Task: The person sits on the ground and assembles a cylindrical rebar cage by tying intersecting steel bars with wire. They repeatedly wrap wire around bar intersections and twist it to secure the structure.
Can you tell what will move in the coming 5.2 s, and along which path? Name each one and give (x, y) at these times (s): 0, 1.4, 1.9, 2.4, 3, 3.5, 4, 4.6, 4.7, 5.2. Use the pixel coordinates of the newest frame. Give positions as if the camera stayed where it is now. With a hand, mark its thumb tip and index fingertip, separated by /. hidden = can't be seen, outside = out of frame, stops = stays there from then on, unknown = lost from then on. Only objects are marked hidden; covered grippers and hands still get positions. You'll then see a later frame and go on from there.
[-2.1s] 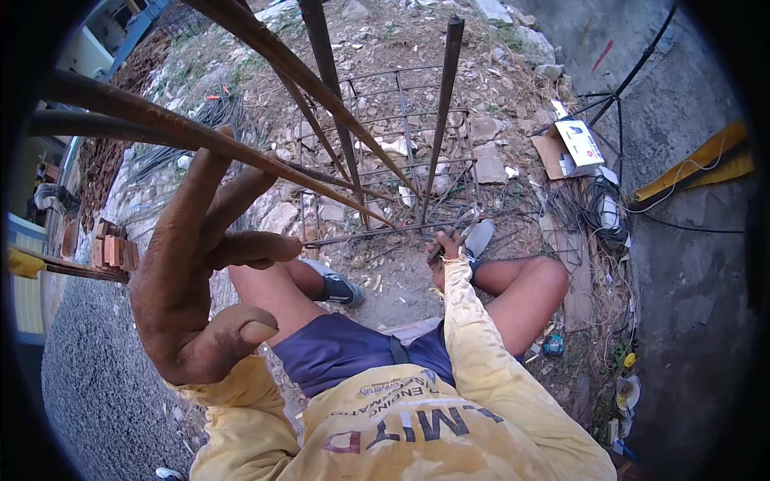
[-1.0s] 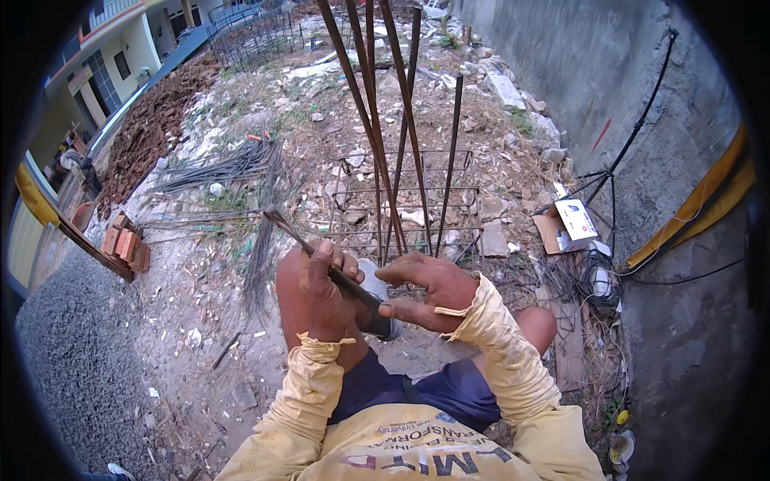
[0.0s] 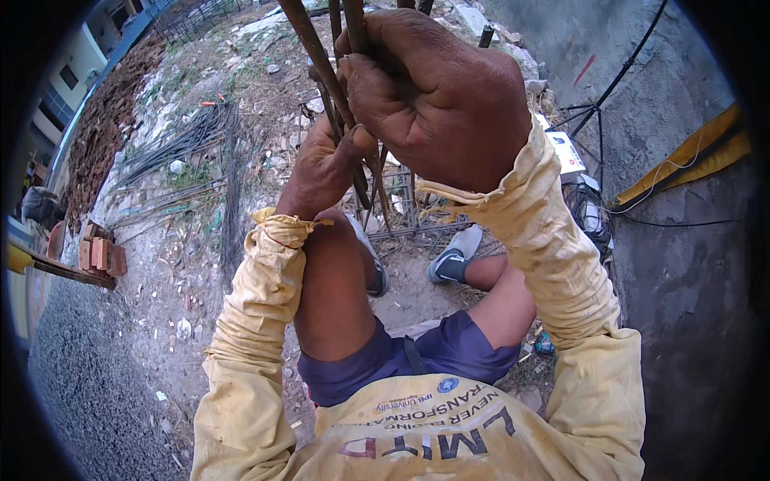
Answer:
steel tying pincers: (343, 144) (340, 141) (342, 132) (361, 137) (353, 117) (354, 119) (354, 121) (300, 99) (257, 140) (413, 222)
bunch of long rusty rebar rods: (355, 120) (353, 109) (363, 128) (368, 111) (345, 86) (355, 107) (353, 91) (351, 82) stops
single long rusty rebar rod: (357, 42) (502, 300) (498, 319) (399, 146) (393, 98) hidden hidden (369, 69) stops
left hand: (360, 133)/(370, 121) (395, 82)/(381, 95) (396, 90)/(381, 95) (390, 86)/(374, 89) (365, 62)/(366, 77) (365, 87)/(367, 73) (374, 58)/(369, 70) (312, 82)/(325, 85) (261, 113)/(289, 115) (361, 259)/(372, 217)
right hand: (351, 70)/(357, 54) (627, 384)/(571, 369) (612, 399)/(575, 399) (365, 4)/(353, 64) outside (259, 28)/(309, 23) (449, 63)/(431, 81) (460, 128)/(457, 127) (404, 185)/(410, 170) (386, 263)/(385, 248)

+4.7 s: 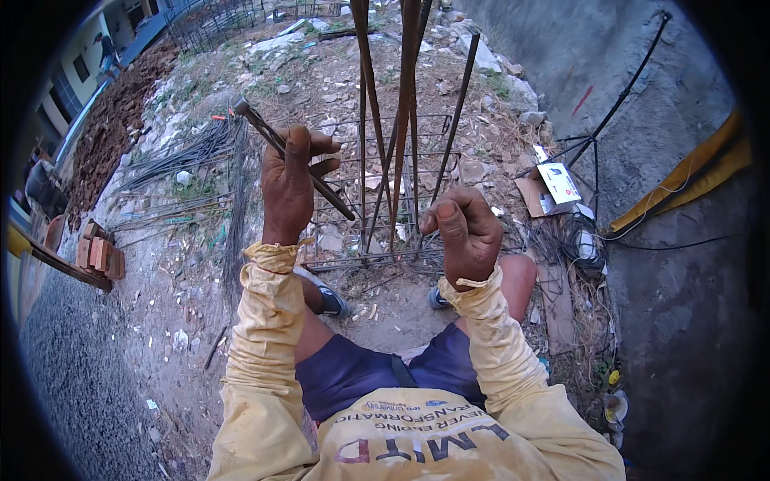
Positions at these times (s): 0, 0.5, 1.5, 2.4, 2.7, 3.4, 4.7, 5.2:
steel tying pincers: (292, 159) (430, 245) (459, 261) (452, 184) (473, 154) (485, 170) (394, 306) (403, 333)
bunch of long rusty rebar rods: (383, 114) (383, 114) (383, 114) (383, 114) (404, 122) (444, 142) (446, 154) (446, 154)
single long rusty rebar rod: (405, 102) (405, 102) (405, 102) (405, 102) (422, 110) (464, 137) (473, 153) (473, 153)
left hand: (301, 134)/(323, 138) (389, 276)/(396, 239) (348, 269)/(340, 250) (377, 266)/(366, 261) (391, 256)/(384, 251) (390, 271)/(388, 262) (384, 284)/(388, 294) (351, 293)/(349, 297)
right hand: (428, 211)/(432, 199) (404, 282)/(403, 269) (466, 235)/(461, 244) (469, 164)/(460, 173) (479, 122)/(474, 142) (479, 154)/(474, 172) (397, 305)/(403, 310) (406, 321)/(403, 323)

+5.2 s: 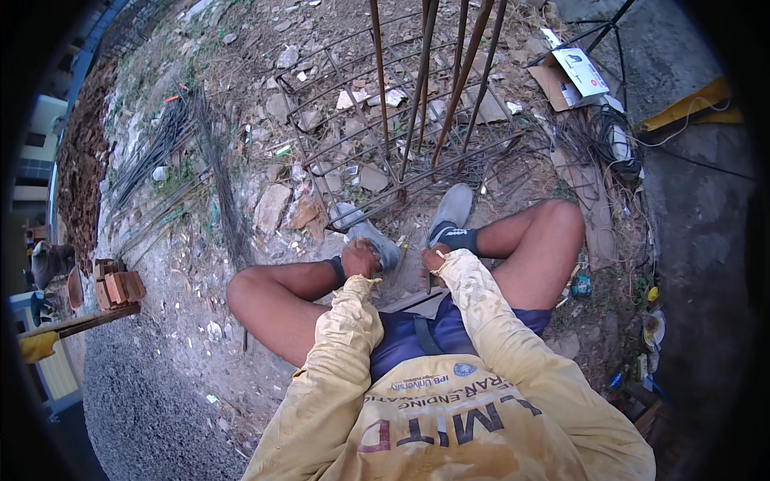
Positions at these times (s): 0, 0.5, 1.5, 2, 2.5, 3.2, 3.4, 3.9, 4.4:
steel tying pincers: (427, 267) (427, 250) (435, 221) (414, 230) (411, 235) (409, 242) (410, 242) stops
left hand: (360, 239)/(360, 242) (341, 220)/(353, 221) (394, 164)/(392, 161) (369, 188)/(362, 190) (398, 208)/(403, 207) (414, 210)/(420, 208) (412, 213)/(419, 207) (406, 197)/(417, 205) (406, 203)/(410, 204)
right hand: (428, 254)/(425, 255) (411, 228)/(416, 226) (442, 194)/(444, 191) (413, 183)/(414, 180) (410, 197)/(407, 190) (407, 202)/(408, 193) (410, 207)/(408, 194) (418, 208)/(426, 197) (415, 204)/(418, 209)

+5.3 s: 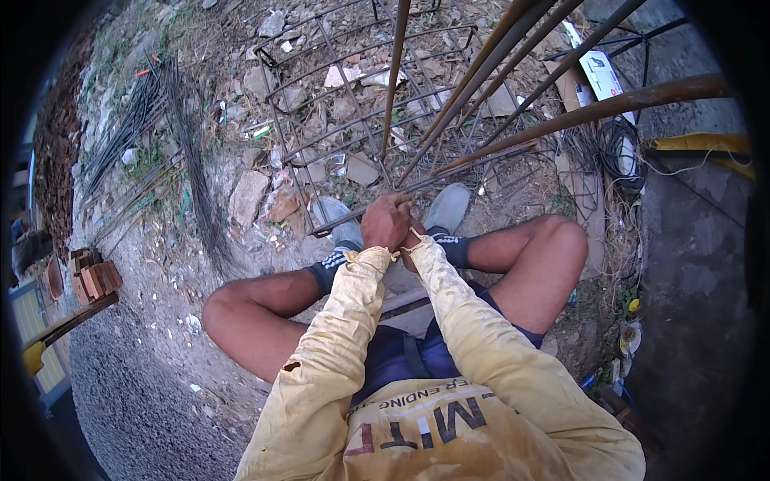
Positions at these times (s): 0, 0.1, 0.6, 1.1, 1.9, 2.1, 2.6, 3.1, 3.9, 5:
steel tying pincers: hidden hidden hidden hidden (401, 249) (408, 243) (412, 232) (410, 227) (402, 230) (410, 245)
left hand: (407, 203)/(404, 199) (406, 204)/(404, 201) (407, 201)/(403, 195) (405, 201)/(401, 198) (394, 202)/(393, 197) (395, 206)/(394, 199) (397, 208)/(397, 210) (397, 209)/(378, 193) (398, 212)/(384, 180) (396, 208)/(396, 207)
right hand: (393, 214)/(387, 211) (391, 216)/(385, 213) (390, 223)/(384, 218) (393, 232)/(389, 225) (398, 224)/(393, 219) (419, 224)/(413, 219) (416, 203)/(424, 203) (396, 183)/(393, 185) (390, 191)/(381, 189) (402, 203)/(403, 203)

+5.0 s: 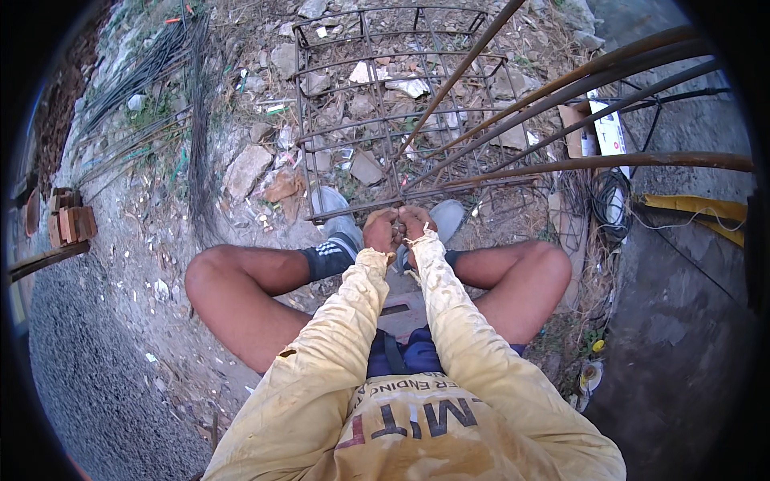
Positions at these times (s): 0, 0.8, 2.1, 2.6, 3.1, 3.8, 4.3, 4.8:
steel tying pincers: (401, 250) (388, 245) (387, 250) (390, 251) (411, 240) (443, 225) (444, 289) (430, 248)
right hand: (402, 208)/(401, 208) (396, 203)/(393, 205) (392, 220)/(383, 221) (402, 235)/(394, 239) (405, 227)/(404, 231) (463, 223)/(457, 221) (439, 271)/(439, 268) (423, 265)/(426, 234)

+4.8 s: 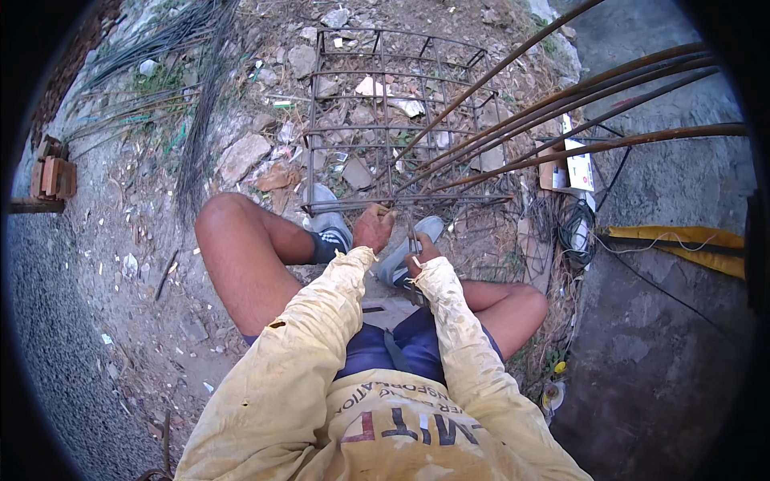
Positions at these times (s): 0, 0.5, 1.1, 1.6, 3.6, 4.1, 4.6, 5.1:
steel tying pincers: (413, 249) (400, 238) (379, 237) (376, 241) (372, 244) (371, 246) (367, 251) (364, 234)
bunch of long rusty rebar rods: (541, 113) (541, 113) (541, 113) (541, 113) (515, 110) stops
left hand: (392, 213)/(385, 215) (391, 214)/(387, 215) (385, 217)/(382, 216) (391, 220)/(373, 230) (522, 115)/(517, 101) (521, 118)/(520, 97) (521, 119)/(521, 98) (517, 120)/(518, 104)
right hand: (405, 264)/(409, 236) (395, 251)/(404, 227) (366, 242)/(379, 231) (377, 233)/(361, 248) (375, 240)/(360, 255) (388, 243)/(358, 255) (371, 241)/(359, 254) (358, 247)/(357, 252)

